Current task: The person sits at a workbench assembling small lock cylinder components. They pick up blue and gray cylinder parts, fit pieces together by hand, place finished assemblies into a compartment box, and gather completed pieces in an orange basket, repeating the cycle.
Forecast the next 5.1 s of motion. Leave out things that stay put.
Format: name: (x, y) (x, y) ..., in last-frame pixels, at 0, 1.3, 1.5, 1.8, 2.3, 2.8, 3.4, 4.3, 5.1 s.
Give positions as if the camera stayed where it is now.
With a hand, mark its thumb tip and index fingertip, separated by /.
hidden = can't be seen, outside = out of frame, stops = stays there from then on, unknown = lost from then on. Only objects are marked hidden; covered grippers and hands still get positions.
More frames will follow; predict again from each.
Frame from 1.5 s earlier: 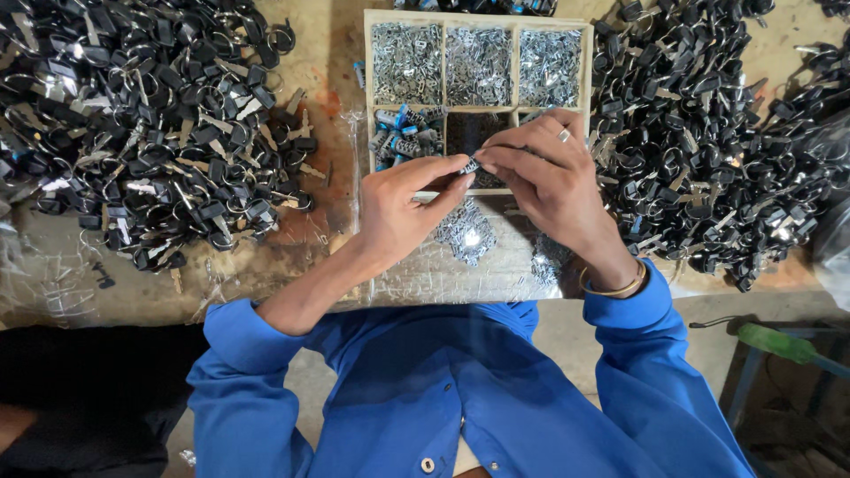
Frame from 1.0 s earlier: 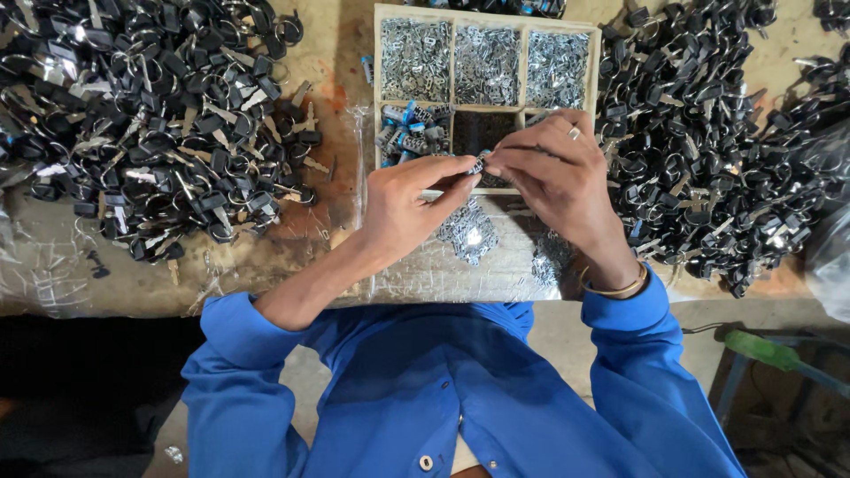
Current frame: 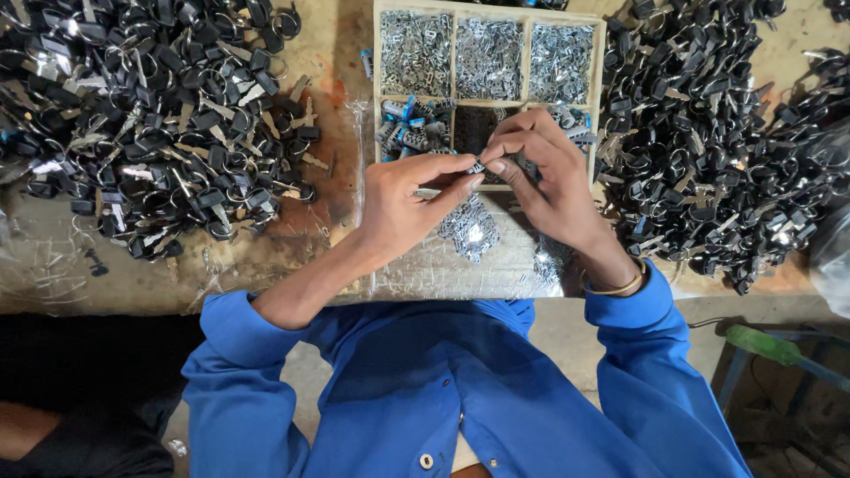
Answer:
right hand: (489, 165)/(493, 152) (492, 173)/(490, 154) (493, 180)/(489, 160) (499, 179)/(485, 162) (495, 144)/(499, 137) (502, 152)/(503, 137) (494, 161)/(493, 151) stops

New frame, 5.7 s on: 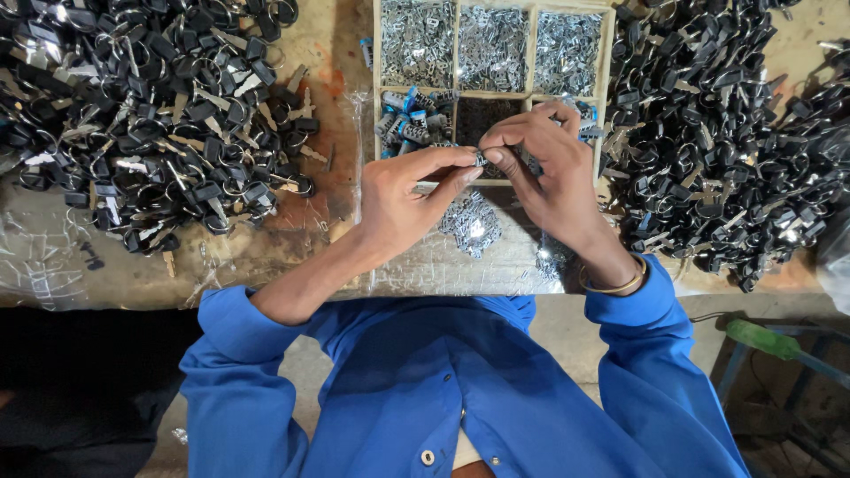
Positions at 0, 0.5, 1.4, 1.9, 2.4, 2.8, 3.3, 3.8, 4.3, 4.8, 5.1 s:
gray lock cylinder with blue cap: (481, 158) (482, 162) (490, 163) (485, 162) (484, 155) (484, 153) (485, 153) (485, 187) (414, 301) (392, 324) (431, 321)
left hand: (471, 172)/(469, 153) (469, 173)/(469, 155) (473, 178)/(474, 165) (471, 175)/(472, 157) (466, 169)/(466, 150) (468, 167)/(468, 148) (466, 170)/(467, 151) (472, 197)/(467, 181) (406, 309)/(394, 298) (389, 336)/(381, 320) (427, 332)/(421, 318)
right hand: (487, 154)/(492, 143) (493, 163)/(489, 147) (503, 157)/(501, 144) (505, 172)/(489, 151) (506, 131)/(515, 123) (501, 156)/(508, 142) (531, 161)/(502, 113) (546, 234)/(552, 216) (497, 286)/(503, 274) (425, 323)/(430, 294) (460, 344)/(458, 338)

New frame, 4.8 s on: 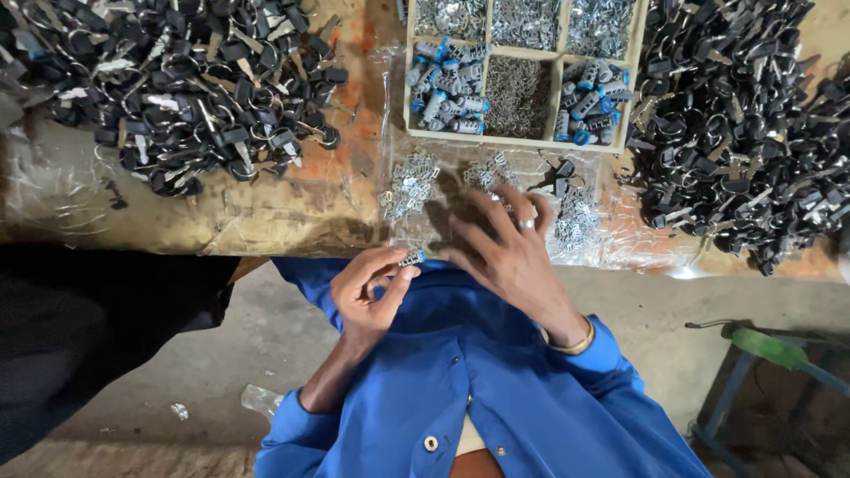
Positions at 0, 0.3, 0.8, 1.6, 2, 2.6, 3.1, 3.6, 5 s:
gray lock cylinder with blue cap: (412, 258) (451, 259) (467, 257) (465, 257) (468, 257) (470, 256) (473, 259) (466, 260) (463, 254)
left hand: (407, 270)/(401, 252) (445, 270)/(440, 254) (460, 272)/(458, 255) (458, 271)/(454, 257) (458, 271)/(456, 255) (459, 270)/(459, 256) (464, 274)/(462, 261) (459, 273)/(457, 257) (456, 270)/(451, 252)
right hand: (446, 255)/(453, 223) (478, 283)/(478, 274) (481, 264)/(496, 243) (530, 266)/(563, 240) (481, 275)/(492, 258) (479, 267)/(486, 257) (477, 272)/(489, 261) (529, 273)/(565, 245) (477, 264)/(483, 254)

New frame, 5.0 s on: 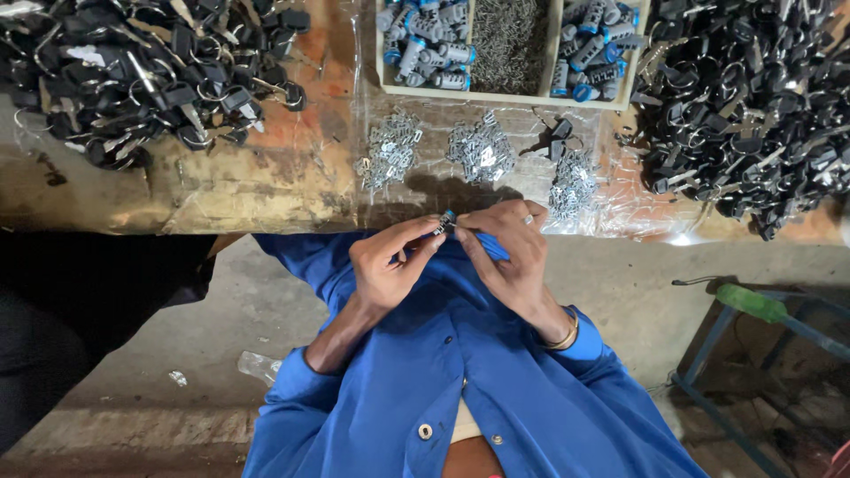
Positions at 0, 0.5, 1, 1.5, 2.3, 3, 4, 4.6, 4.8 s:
gray lock cylinder with blue cap: (445, 222) (421, 222) (393, 218) (422, 222) (432, 224) (427, 223) (411, 222) (422, 222) (439, 225)
left hand: (438, 240)/(431, 220) (413, 239)/(409, 223) (389, 235)/(380, 217) (415, 240)/(409, 221) (424, 240)/(416, 225) (421, 243)/(415, 222) (407, 238)/(397, 223) (420, 242)/(409, 225) (435, 242)/(427, 226)
right hand: (459, 234)/(466, 222) (431, 231)/(439, 211) (427, 233)/(429, 204) (449, 245)/(453, 238) (456, 223)/(456, 209) (468, 247)/(471, 240) (429, 222)/(429, 209) (463, 249)/(446, 236) (472, 230)/(475, 226)

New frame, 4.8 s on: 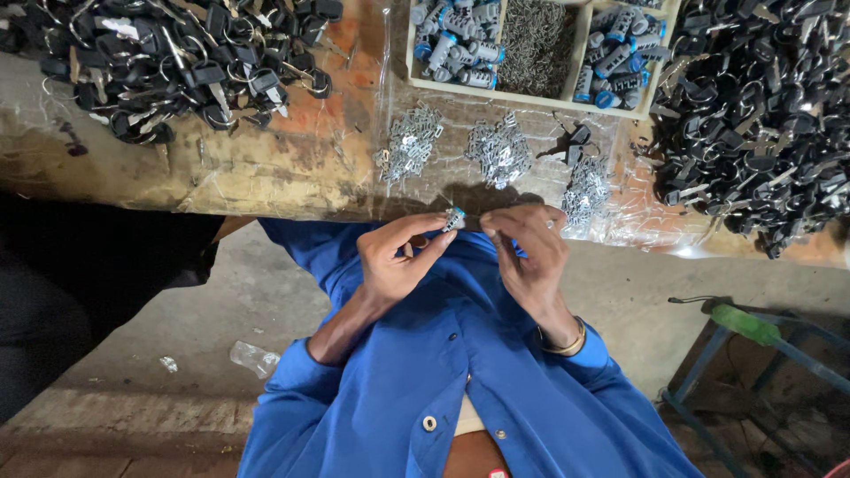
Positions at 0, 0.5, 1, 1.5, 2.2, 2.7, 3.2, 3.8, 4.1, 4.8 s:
gray lock cylinder with blue cap: (453, 220) (457, 221) (450, 216) (451, 217) (460, 227) (465, 247) (467, 250) (474, 240) (475, 239) (479, 231)
left hand: (448, 236)/(442, 220) (446, 238)/(445, 223) (445, 232)/(438, 217) (446, 232)/(439, 217) (447, 241)/(444, 224) (458, 254)/(460, 238) (457, 248)/(463, 236) (469, 245)/(466, 234) (465, 238)/(426, 235) (469, 231)/(431, 234)
right hand: (486, 227)/(490, 223) (463, 238)/(476, 229) (477, 237)/(480, 214) (484, 244)/(485, 239) (467, 249)/(472, 208) (474, 262)/(474, 240) (480, 260)/(479, 239) (492, 249)/(494, 229) (578, 168)/(598, 146) (520, 248)/(512, 235)

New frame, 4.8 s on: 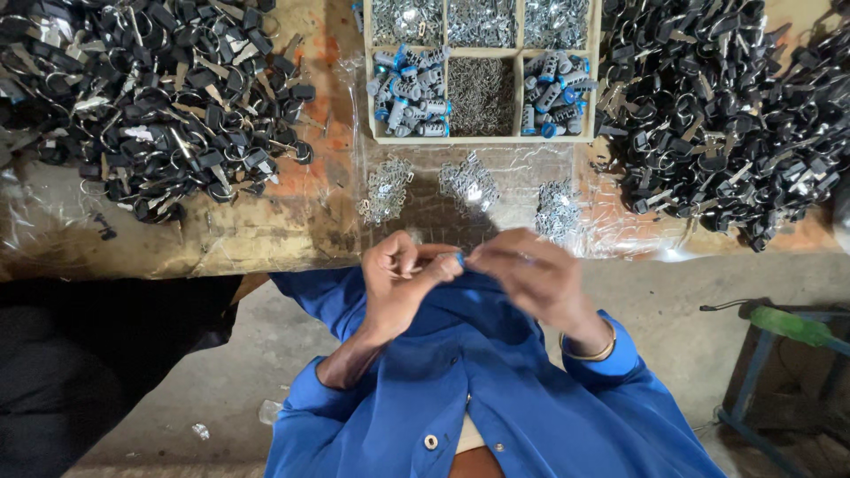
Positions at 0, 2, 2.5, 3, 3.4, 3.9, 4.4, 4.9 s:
gray lock cylinder with blue cap: (456, 260) hidden hidden hidden (550, 52) hidden hidden hidden
black-headed keys on a ring: hidden (623, 165) (656, 185) (540, 169) (538, 160) stops
right hand: (491, 272)/(479, 260) (628, 175)/(648, 153) (641, 168)/(653, 167) (553, 181)/(562, 169) (564, 183)/(573, 165) (556, 113)/(575, 83) (546, 77)/(560, 64) (468, 88)/(474, 62)

